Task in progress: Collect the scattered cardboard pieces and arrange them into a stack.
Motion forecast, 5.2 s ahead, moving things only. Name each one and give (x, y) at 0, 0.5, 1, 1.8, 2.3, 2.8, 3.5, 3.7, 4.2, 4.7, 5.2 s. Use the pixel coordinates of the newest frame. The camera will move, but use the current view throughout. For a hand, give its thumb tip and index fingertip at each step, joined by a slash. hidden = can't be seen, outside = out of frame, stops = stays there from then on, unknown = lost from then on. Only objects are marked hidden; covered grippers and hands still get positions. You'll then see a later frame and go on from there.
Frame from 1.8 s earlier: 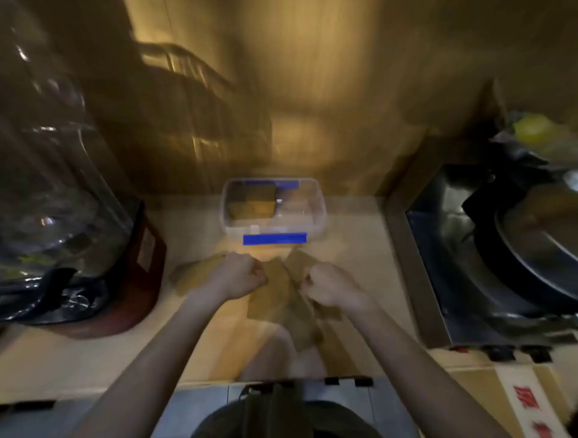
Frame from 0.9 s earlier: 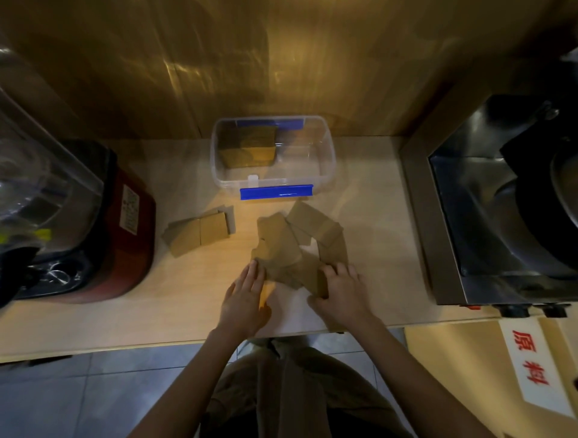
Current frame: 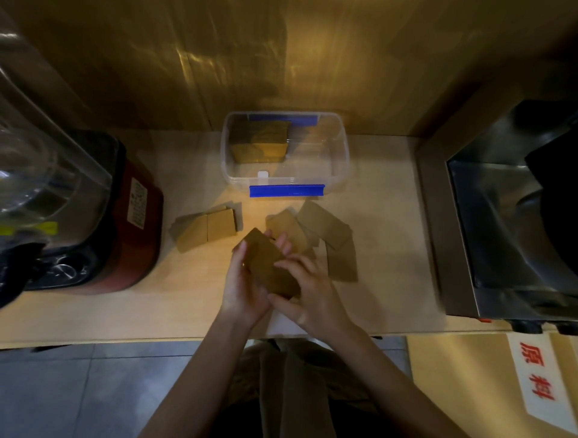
stack of brown cardboard pieces: (268, 264) (250, 279) (246, 276) (250, 276) (254, 290) (253, 303) (281, 273) (289, 281) (272, 292) (266, 287) (245, 286)
brown cardboard piece: (323, 224) (323, 224) (323, 224) (318, 220) (319, 222) (320, 224) (294, 274) hidden hidden hidden hidden
brown cardboard piece: (342, 260) (342, 260) (342, 260) (342, 260) (342, 260) (342, 260) (342, 260) (342, 260) (342, 258) (297, 258) (252, 289)
left hand: (249, 241)/(278, 231) (251, 250)/(266, 251) (246, 249)/(261, 249) (249, 248)/(266, 248) (254, 261)/(272, 261) (252, 274)/(270, 271) (285, 249)/(302, 245) (304, 258)/(311, 259) (269, 257)/(284, 262) (242, 254)/(278, 256) (255, 266)/(259, 264)
right hand: (269, 295)/(274, 263) (286, 253)/(290, 237) (292, 251)/(299, 228) (321, 244)/(336, 222) (318, 248)/(334, 223) (320, 245)/(338, 223) (283, 301)/(289, 268) (293, 300)/(295, 281) (330, 285)/(345, 265) (292, 296)/(303, 263) (258, 314)/(257, 295)

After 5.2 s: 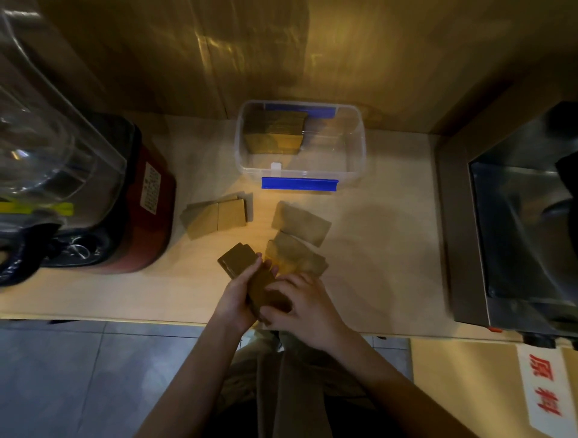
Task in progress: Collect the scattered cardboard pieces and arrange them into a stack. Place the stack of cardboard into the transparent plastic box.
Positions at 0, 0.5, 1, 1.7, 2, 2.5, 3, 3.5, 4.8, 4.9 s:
stack of brown cardboard pieces: (252, 278) (239, 284) (241, 272) (247, 269) (248, 269) (250, 296) (248, 294) (249, 280) (291, 259) (291, 256)
brown cardboard piece: (302, 223) (302, 223) (294, 220) (275, 226) (255, 263) hidden hidden hidden hidden hidden
brown cardboard piece: (297, 256) (297, 256) (297, 256) (297, 256) (297, 256) (293, 258) (294, 260) (258, 279) hidden hidden
left hand: (263, 259)/(268, 257) (245, 259)/(250, 257) (243, 246)/(251, 245) (234, 238)/(258, 239) (223, 242)/(261, 241) (260, 276)/(267, 274) (248, 270)/(258, 265) (256, 268)/(267, 256) (272, 268)/(268, 243) (271, 265)/(265, 238)
right hand: (263, 306)/(263, 288) (299, 275)/(305, 250) (303, 241)/(309, 218) (277, 257)/(287, 230) (251, 294)/(263, 264) (284, 276)/(279, 270) (301, 282)/(303, 262) (252, 304)/(255, 278) (309, 268)/(311, 251) (310, 266)/(315, 245)

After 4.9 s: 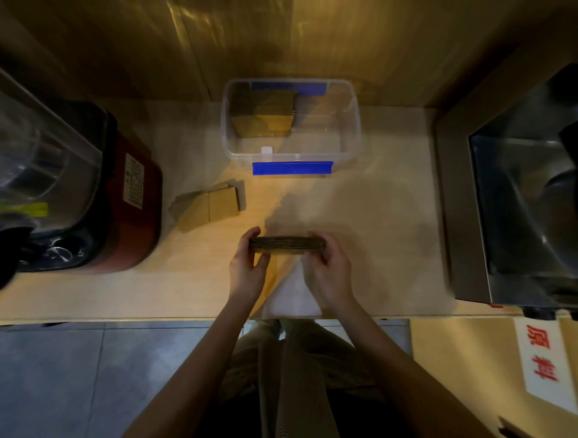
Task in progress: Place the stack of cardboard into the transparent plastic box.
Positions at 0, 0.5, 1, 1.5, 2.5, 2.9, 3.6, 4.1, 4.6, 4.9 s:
stack of brown cardboard pieces: (287, 244) (283, 244) (230, 225) (206, 209) (254, 221) (287, 233) (282, 235) (282, 233) (282, 212) (279, 144)
left hand: (267, 255)/(259, 227) (260, 251)/(252, 229) (207, 234)/(208, 232) (181, 218)/(175, 220) (237, 237)/(225, 217) (264, 245)/(253, 212) (261, 247)/(247, 215) (257, 245)/(249, 214) (255, 220)/(255, 200) (256, 154)/(252, 130)
right hand: (307, 253)/(312, 231) (306, 251)/(310, 227) (251, 219)/(260, 217) (227, 196)/(232, 198) (270, 232)/(267, 209) (299, 244)/(310, 214) (304, 244)/(306, 222) (301, 245)/(304, 222) (306, 220)/(307, 203) (305, 154)/(307, 136)

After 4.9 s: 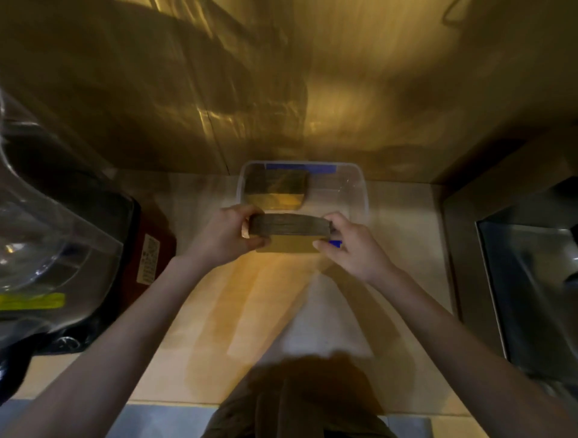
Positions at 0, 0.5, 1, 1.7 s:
stack of brown cardboard pieces: (289, 231) (283, 206) (279, 208) (276, 206)
left hand: (266, 241)/(264, 216) (263, 211)/(262, 193) (256, 219)/(251, 182) (259, 218)/(242, 181)
right hand: (314, 242)/(317, 223) (300, 211)/(303, 198) (300, 212)/(296, 199) (311, 183)/(294, 190)

